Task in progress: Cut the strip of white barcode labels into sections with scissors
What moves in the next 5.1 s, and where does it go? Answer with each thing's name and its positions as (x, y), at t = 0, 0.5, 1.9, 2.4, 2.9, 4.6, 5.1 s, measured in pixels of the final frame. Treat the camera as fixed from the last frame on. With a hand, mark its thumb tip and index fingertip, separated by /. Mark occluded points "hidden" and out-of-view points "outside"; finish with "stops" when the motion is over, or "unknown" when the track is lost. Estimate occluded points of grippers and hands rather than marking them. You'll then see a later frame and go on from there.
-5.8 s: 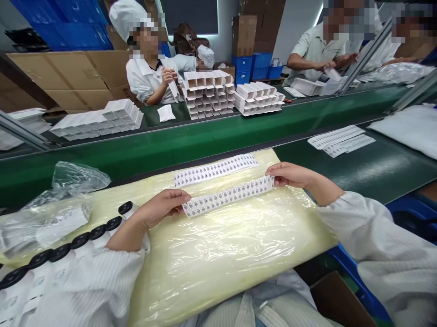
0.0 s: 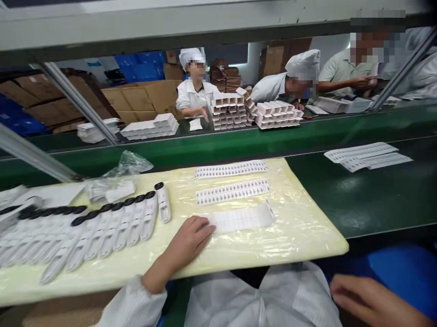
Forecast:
white barcode label strip: (233, 192) (233, 192) (233, 192) (233, 192) (222, 200) (227, 182) (227, 182)
white barcode label strip: (236, 219) (235, 214) (252, 199) (238, 211) (226, 220) (223, 215) (250, 198)
right hand: (325, 289)/(329, 299) (270, 217)/(262, 215) (259, 209)/(259, 210) (282, 193)/(278, 187) (263, 191)/(261, 173) (267, 203)/(272, 209) (263, 205)/(265, 215)

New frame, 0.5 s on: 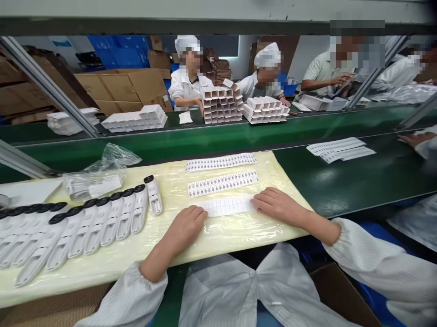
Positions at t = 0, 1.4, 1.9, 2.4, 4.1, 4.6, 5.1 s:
white barcode label strip: (223, 183) (223, 183) (223, 183) (214, 194) (219, 175) stops
white barcode label strip: (227, 205) (243, 192) (230, 203) (218, 212) (214, 207) (240, 190) (220, 199)
right hand: (259, 206)/(252, 205) (249, 200)/(249, 201) (270, 184)/(267, 179) (252, 183)/(251, 166) (256, 195)/(261, 200) (253, 196)/(255, 205) (255, 194)/(256, 203)

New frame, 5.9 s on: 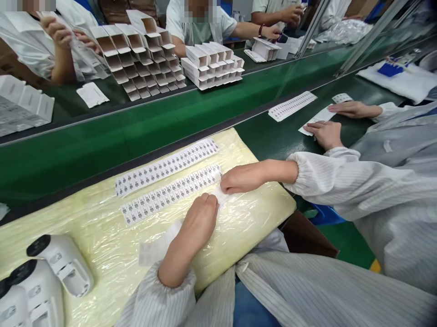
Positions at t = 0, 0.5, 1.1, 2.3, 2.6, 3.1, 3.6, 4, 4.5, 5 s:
white barcode label strip: (186, 224) (184, 226) (189, 223) (204, 207) (205, 205) (227, 181) (189, 215) (202, 212) (203, 212) (208, 206)
left hand: (215, 202)/(216, 213) (212, 204)/(215, 211) (213, 202)/(214, 208) (202, 215)/(204, 222) (202, 217)/(204, 223) unknown
right hand: (230, 193)/(232, 198) (226, 190)/(231, 192) (231, 181)/(233, 186) (220, 205)/(223, 207) (214, 210)/(220, 213) (206, 210)/(218, 210) (200, 219)/(207, 219) (195, 222)/(201, 224) (194, 220)/(199, 224) (236, 193)/(237, 197)

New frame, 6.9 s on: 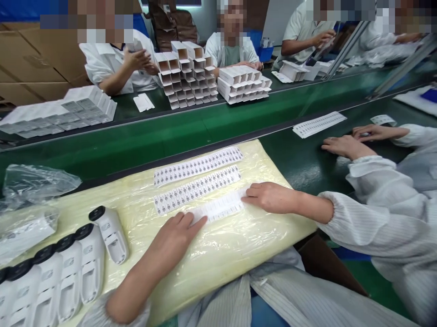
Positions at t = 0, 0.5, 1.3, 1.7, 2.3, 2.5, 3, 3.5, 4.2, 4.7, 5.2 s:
white barcode label strip: (217, 208) (214, 210) (264, 138) (264, 140) (269, 139) stops
white barcode label strip: hidden hidden hidden hidden hidden hidden (196, 160) (213, 227) (203, 232) (202, 235) (202, 236)
right hand: (251, 202)/(242, 203) (268, 186)/(256, 185) (320, 128)/(310, 126) (291, 137)/(290, 135) (261, 144)/(257, 139) (227, 159)/(223, 152) (216, 152)/(219, 155) (250, 220)/(251, 224) (256, 210)/(261, 216) (259, 206)/(264, 210) (248, 201)/(249, 205)

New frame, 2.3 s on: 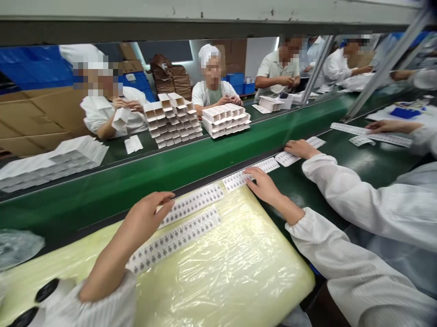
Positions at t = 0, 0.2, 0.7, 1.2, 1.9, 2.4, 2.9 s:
white barcode label strip: hidden hidden (167, 214) (188, 296) (175, 306) (173, 311) (173, 311)
left hand: (178, 201)/(177, 198) (139, 243)/(142, 239) (140, 235)/(147, 216) (193, 317)/(202, 287) (221, 279)/(224, 281) (223, 279)/(225, 281) (220, 275)/(221, 278)
right hand: (243, 180)/(239, 175) (207, 201)/(204, 193) (185, 204)/(191, 204) (231, 283)/(235, 286) (238, 266)/(244, 275) (242, 260)/(246, 267) (229, 255)/(231, 259)

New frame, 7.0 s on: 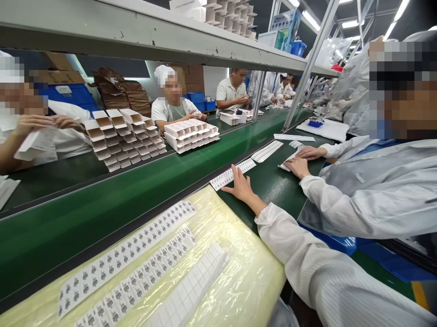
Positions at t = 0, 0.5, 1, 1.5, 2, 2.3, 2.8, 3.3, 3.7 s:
white barcode label strip: hidden (182, 297) (175, 306) (192, 293) (191, 294) (192, 297) (190, 294) (186, 295) (191, 286)
right hand: (223, 187)/(232, 164) outside (185, 319)/(187, 320) outside/(193, 324) (188, 301)/(194, 314) (191, 305)/(196, 316) (191, 301)/(199, 308) (218, 263)/(222, 267) (231, 251)/(233, 252)

